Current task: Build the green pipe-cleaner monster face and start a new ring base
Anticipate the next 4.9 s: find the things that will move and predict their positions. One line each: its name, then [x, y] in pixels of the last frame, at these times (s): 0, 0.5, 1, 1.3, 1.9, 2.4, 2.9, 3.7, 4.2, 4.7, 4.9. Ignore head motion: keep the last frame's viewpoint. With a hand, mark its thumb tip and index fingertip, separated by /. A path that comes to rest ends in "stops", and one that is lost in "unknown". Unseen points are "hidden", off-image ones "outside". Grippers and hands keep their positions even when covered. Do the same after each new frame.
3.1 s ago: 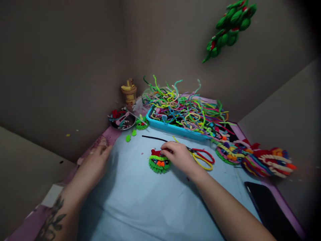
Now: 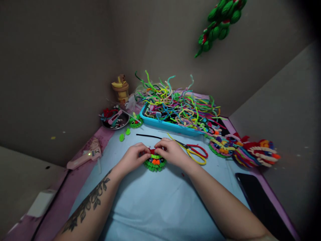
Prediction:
left hand: [150, 154]/[151, 156] [148, 152]/[150, 153] [148, 153]/[150, 154] [141, 145]/[143, 146] [141, 145]/[142, 145] [150, 156]/[152, 155] [150, 156]/[152, 156] [150, 155]/[151, 157] [149, 156]/[151, 156] [148, 153]/[150, 153] [143, 146]/[146, 145]
right hand: [157, 149]/[154, 148] [156, 149]/[153, 149] [157, 152]/[155, 154] [157, 152]/[155, 154] [161, 144]/[157, 141] [157, 151]/[154, 153] [156, 151]/[153, 154] [157, 152]/[154, 153] [156, 152]/[153, 151] [156, 152]/[154, 152] [169, 136]/[165, 132]

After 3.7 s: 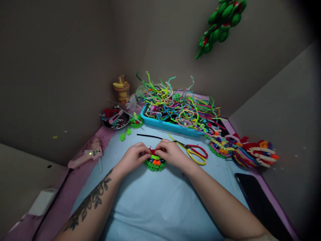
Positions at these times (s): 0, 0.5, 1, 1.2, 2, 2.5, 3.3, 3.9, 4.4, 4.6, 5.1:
green and red pipe-cleaner monster face: [155, 161] [155, 160] [155, 161] [156, 160] [156, 160] [155, 160] [156, 160] [152, 154] [157, 150] [167, 145] [171, 146]
left hand: [150, 155]/[152, 156] [150, 156]/[152, 156] [149, 153]/[150, 153] [144, 146]/[146, 145] [149, 151]/[149, 152] [149, 151]/[150, 151] [149, 152]/[149, 152] [147, 144]/[146, 146] [150, 146]/[151, 136] [157, 135]/[162, 129] [163, 141]/[164, 132]
right hand: [157, 151]/[155, 152] [157, 152]/[154, 151] [157, 152]/[155, 152] [169, 136]/[165, 132] [167, 147]/[163, 143] [168, 155]/[156, 147] [172, 150]/[165, 139] [165, 153]/[165, 146] [171, 155]/[168, 140] [180, 152]/[176, 137] [184, 147]/[180, 136]

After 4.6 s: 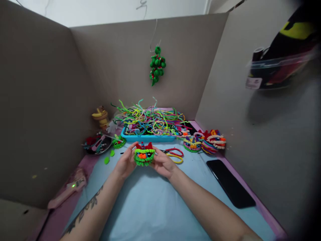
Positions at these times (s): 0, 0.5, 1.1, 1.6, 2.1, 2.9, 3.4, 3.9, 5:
green and red pipe-cleaner monster face: [144, 155] [150, 155] [149, 156] [148, 153] [150, 152] [151, 152] [150, 153] [148, 160] [151, 161]
left hand: [133, 149]/[138, 143] [142, 153]/[143, 145] [141, 154]/[145, 146] [142, 153]/[143, 145] [144, 155]/[145, 149] [145, 155]/[146, 148] [143, 155]/[143, 146] [141, 152]/[146, 148] [146, 162]/[150, 153]
right hand: [153, 157]/[151, 146] [158, 153]/[156, 145] [157, 152]/[155, 146] [156, 152]/[156, 146] [155, 154]/[156, 145] [158, 150]/[158, 145] [157, 153]/[159, 145] [157, 155]/[159, 146] [157, 151]/[158, 147]

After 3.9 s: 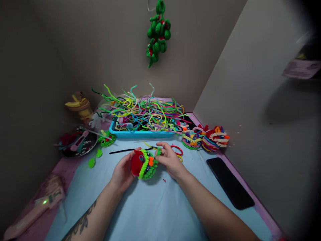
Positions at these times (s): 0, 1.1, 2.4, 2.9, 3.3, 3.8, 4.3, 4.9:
green and red pipe-cleaner monster face: [144, 164] [148, 167] [144, 174] [145, 174] [145, 175] stops
left hand: [134, 155]/[141, 149] [142, 171]/[146, 156] [138, 174]/[139, 166] stops
right hand: [155, 159]/[157, 146] [156, 155]/[156, 150] [151, 168]/[148, 165] [150, 164]/[149, 161] [150, 168]/[152, 160] [149, 167]/[155, 161] [149, 167]/[155, 160] [148, 168]/[156, 162]

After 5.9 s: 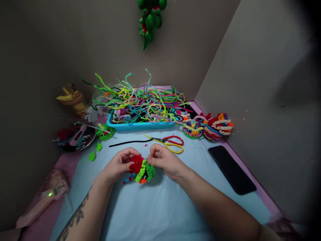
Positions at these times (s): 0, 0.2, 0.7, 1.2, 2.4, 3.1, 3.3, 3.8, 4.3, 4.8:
green and red pipe-cleaner monster face: [141, 169] [141, 167] [137, 157] [122, 146] [144, 160] [146, 159] [146, 161] [148, 165] stops
left hand: [137, 167]/[138, 157] [137, 164]/[137, 155] [133, 160]/[132, 146] [116, 146]/[118, 137] [142, 163]/[138, 152] [142, 158]/[141, 150] [138, 154]/[140, 147] [143, 158]/[143, 162] stops
right hand: [146, 161]/[152, 156] [147, 158]/[153, 155] [149, 153]/[148, 148] [145, 160]/[142, 152] [151, 154]/[153, 149] [149, 152]/[149, 149] [147, 154]/[147, 150] [146, 159]/[147, 155] [147, 158]/[145, 157] [147, 158]/[145, 158]

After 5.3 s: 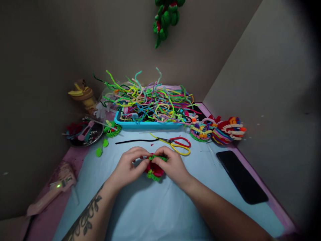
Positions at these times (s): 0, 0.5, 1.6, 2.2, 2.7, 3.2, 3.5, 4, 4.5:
green and red pipe-cleaner monster face: [155, 167] [154, 167] [154, 167] [154, 168] [153, 168] [153, 168] [153, 168] [153, 165] [144, 153]
left hand: [149, 160]/[154, 158] [151, 158]/[150, 160] [147, 155]/[148, 159] [149, 156]/[149, 161] [152, 161]/[147, 166] [150, 157]/[147, 164] [148, 154]/[148, 161] [146, 163]/[149, 165] [136, 148]/[135, 150]
right hand: [153, 159]/[155, 158] [154, 159]/[151, 159] [154, 159]/[150, 154] [153, 159]/[151, 162] [154, 163]/[150, 165] [153, 161]/[150, 160] [155, 157]/[152, 157] [162, 148]/[161, 144] [167, 145]/[167, 141]

